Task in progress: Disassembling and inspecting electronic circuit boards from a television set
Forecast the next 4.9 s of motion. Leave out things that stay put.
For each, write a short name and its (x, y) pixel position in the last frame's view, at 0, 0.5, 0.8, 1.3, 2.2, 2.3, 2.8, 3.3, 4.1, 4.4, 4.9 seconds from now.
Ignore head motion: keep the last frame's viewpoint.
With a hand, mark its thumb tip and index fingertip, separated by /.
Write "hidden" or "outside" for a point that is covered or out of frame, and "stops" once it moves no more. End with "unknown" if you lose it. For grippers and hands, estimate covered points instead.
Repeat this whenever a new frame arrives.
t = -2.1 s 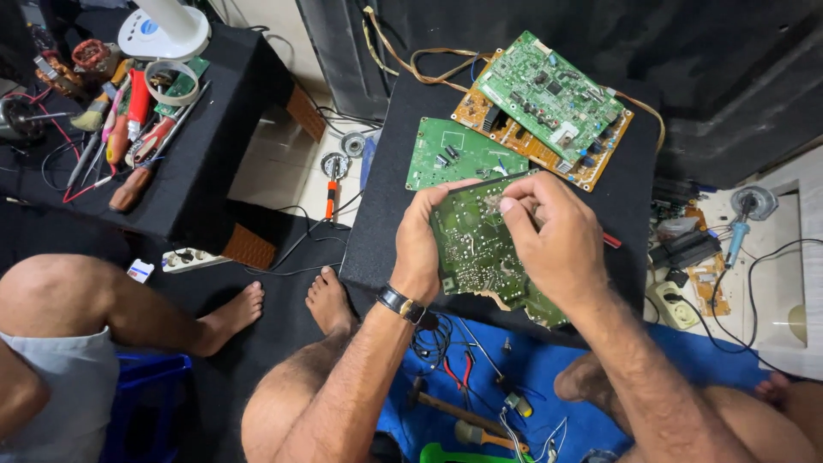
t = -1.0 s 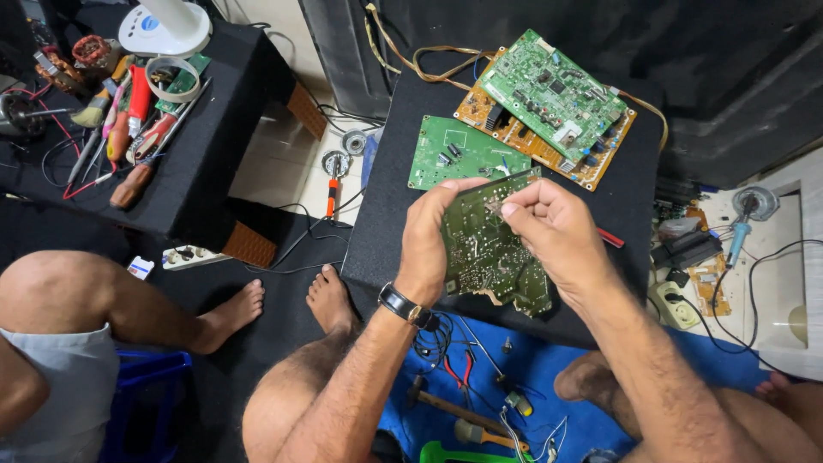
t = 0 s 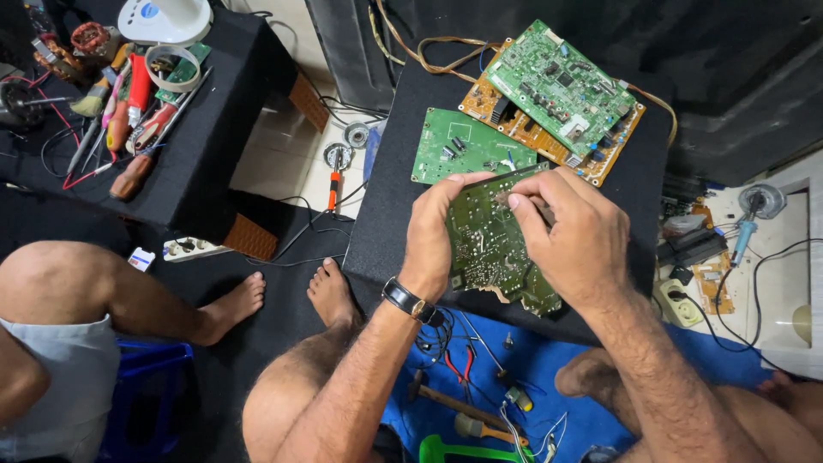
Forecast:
small metal blade: (536, 206) (535, 207) (529, 212) hidden hidden hidden (537, 212) (531, 210) (548, 187) (523, 220) (505, 232)
left hand: (456, 179)/(487, 173) (456, 179)/(489, 172) (465, 181)/(496, 178) (469, 182)/(498, 182) (482, 185)/(510, 182) (474, 179)/(506, 177) (455, 176)/(490, 176) (456, 174)/(492, 177) (462, 178)/(502, 183) (447, 171)/(485, 173) (447, 172)/(481, 166)
right hand: (516, 194)/(518, 194) (514, 194)/(516, 194) (508, 195)/(515, 202) (509, 202)/(520, 211) (513, 209)/(509, 209) (523, 198)/(522, 195) (516, 204)/(516, 196) (515, 200)/(513, 196) (550, 189)/(551, 184) (522, 216)/(512, 209) (500, 229)/(499, 223)

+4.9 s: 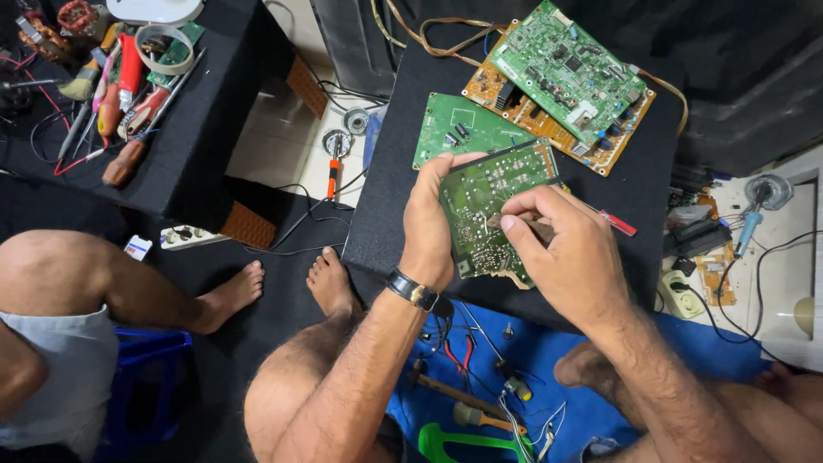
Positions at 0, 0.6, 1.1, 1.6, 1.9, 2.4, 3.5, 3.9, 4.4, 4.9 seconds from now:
broken dark green circuit board: (496, 216) (497, 213) (501, 217) (498, 217) (497, 218) (500, 216) (514, 203) stops
left hand: (450, 159)/(485, 153) (451, 157)/(485, 153) (456, 160)/(490, 158) (455, 160)/(488, 159) (461, 164)/(493, 161) (470, 165)/(499, 163) (489, 179)/(513, 168) (498, 181)/(518, 170) (495, 182)/(518, 170) (490, 177)/(513, 167)
right hand: (504, 218)/(503, 212) (506, 217)/(507, 202) (505, 211)/(505, 202) (475, 220)/(498, 206) (488, 203)/(502, 211) (501, 202)/(505, 223) (503, 210)/(507, 233) (507, 213)/(511, 235) (509, 213)/(508, 233) (515, 208)/(508, 225)

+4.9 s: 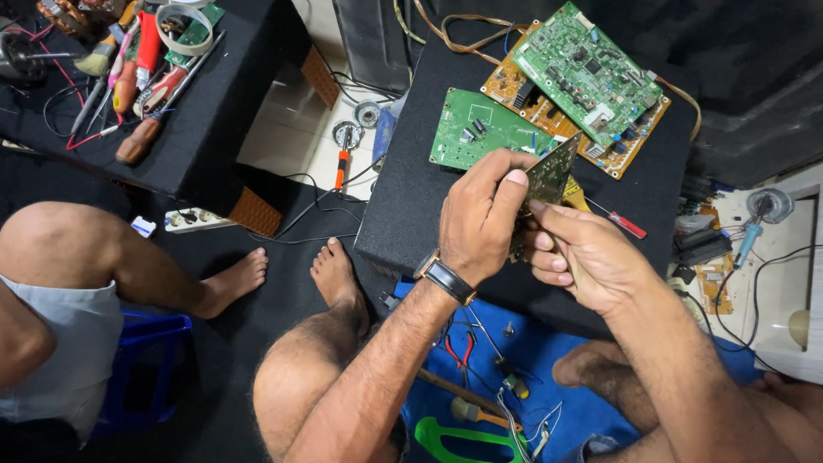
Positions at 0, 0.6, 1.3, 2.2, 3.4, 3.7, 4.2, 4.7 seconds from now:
broken dark green circuit board: (540, 195) (498, 197) (494, 197) (510, 198) (516, 196) (517, 195) (522, 197) (526, 207)
left hand: (517, 171)/(538, 162) (447, 155)/(478, 157) (454, 153)/(482, 153) (480, 160)/(506, 164) (490, 165)/(513, 165) (492, 169)/(511, 165) (497, 170)/(515, 164) (505, 169)/(518, 177)
right hand: (532, 204)/(524, 221) (611, 167)/(616, 192) (506, 210)/(514, 201) (506, 205)/(512, 206) (511, 207)/(519, 212) (511, 224)/(527, 233) (517, 223)/(537, 231) (560, 209)/(563, 222)

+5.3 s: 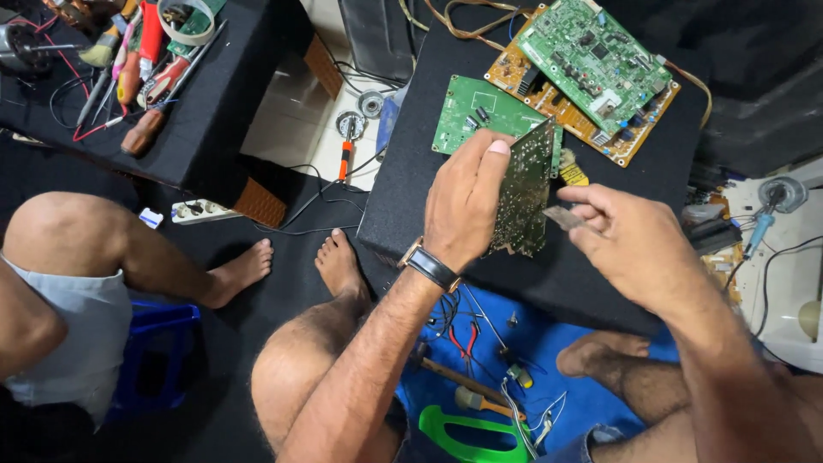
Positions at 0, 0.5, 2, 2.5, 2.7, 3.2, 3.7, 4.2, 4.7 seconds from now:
small metal blade: (563, 217) (551, 209) (539, 202) stops
right hand: (579, 235)/(558, 197) (526, 214)/(533, 204) (529, 202)/(522, 196) (532, 199)/(529, 199) (532, 197)/(531, 211) (516, 209)/(530, 189) (534, 200)/(533, 206) (541, 188)/(530, 208) (522, 204)/(521, 202)

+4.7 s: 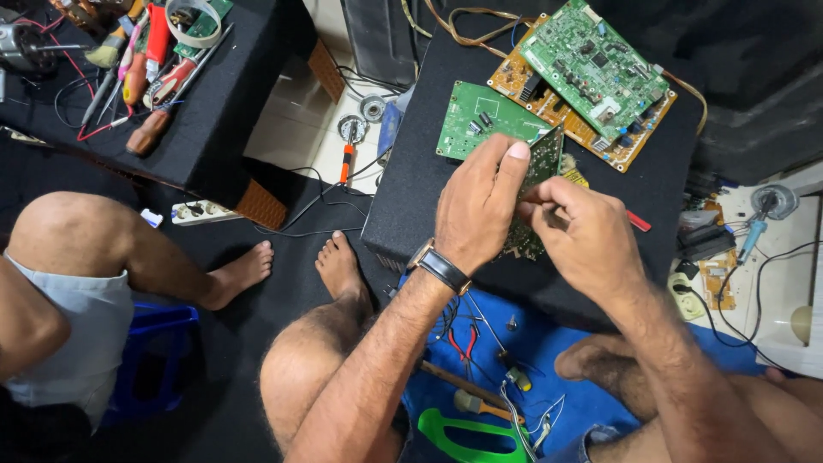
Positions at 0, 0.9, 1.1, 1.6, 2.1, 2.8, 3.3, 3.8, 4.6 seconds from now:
broken dark green circuit board: (534, 189) (539, 188) (538, 187) (539, 185) (537, 186) (533, 191) (518, 187) (510, 188) (513, 209)
small metal blade: (543, 208) hidden hidden (545, 209) (556, 209) (569, 210) (565, 215) (554, 217) (563, 192)
left hand: (517, 147)/(526, 162) (527, 148)/(532, 163) (523, 147)/(529, 162) (526, 147)/(532, 160) (526, 146)/(532, 162) (516, 141)/(528, 143) (513, 200)/(494, 147) (495, 191)/(495, 148) (492, 187)/(482, 169)
right hand: (524, 206)/(524, 205) (528, 204)/(526, 215) (528, 210)/(528, 220) (520, 213)/(527, 193) (520, 205)/(521, 213) (551, 217)/(556, 188) (575, 229)/(558, 199) (562, 224)/(548, 208) (566, 203)/(565, 197)

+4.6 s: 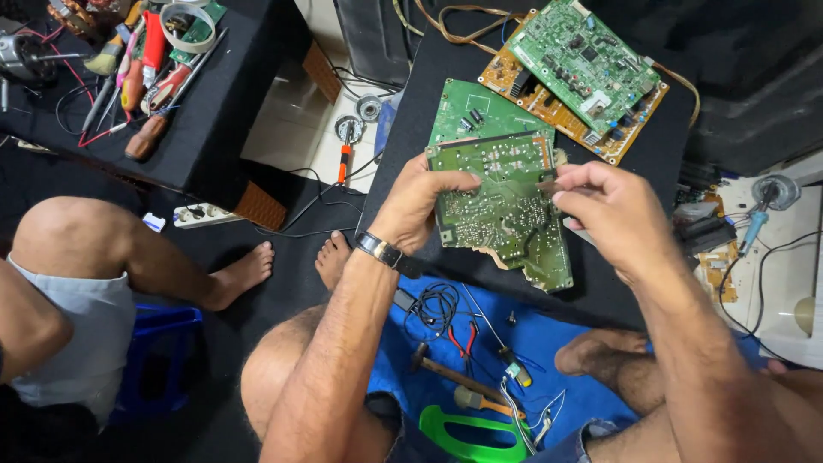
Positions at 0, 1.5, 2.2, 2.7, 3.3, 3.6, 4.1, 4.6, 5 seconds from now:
broken dark green circuit board: (502, 206) (471, 197) (465, 186) (492, 191) (507, 190) (508, 186) (505, 192) (511, 194) (512, 194)
small metal blade: (552, 188) (562, 155) (554, 161) (520, 172) (511, 174) (512, 190) (510, 190) (536, 171) (550, 166)
left hand: (480, 184)/(470, 167) (453, 159)/(457, 138) (435, 140)/(432, 139) (466, 138)/(471, 136) (484, 147)/(485, 141) (493, 144)/(492, 142) (465, 117)/(476, 130) (471, 109)/(490, 133) (445, 123)/(466, 145)
right hand: (556, 198)/(554, 193) (575, 162)/(565, 158) (568, 169)/(552, 157) (528, 182)/(517, 168) (522, 178)/(514, 172) (518, 199)/(513, 208) (513, 194)/(512, 210) (536, 170)/(537, 176) (551, 167)/(553, 174)

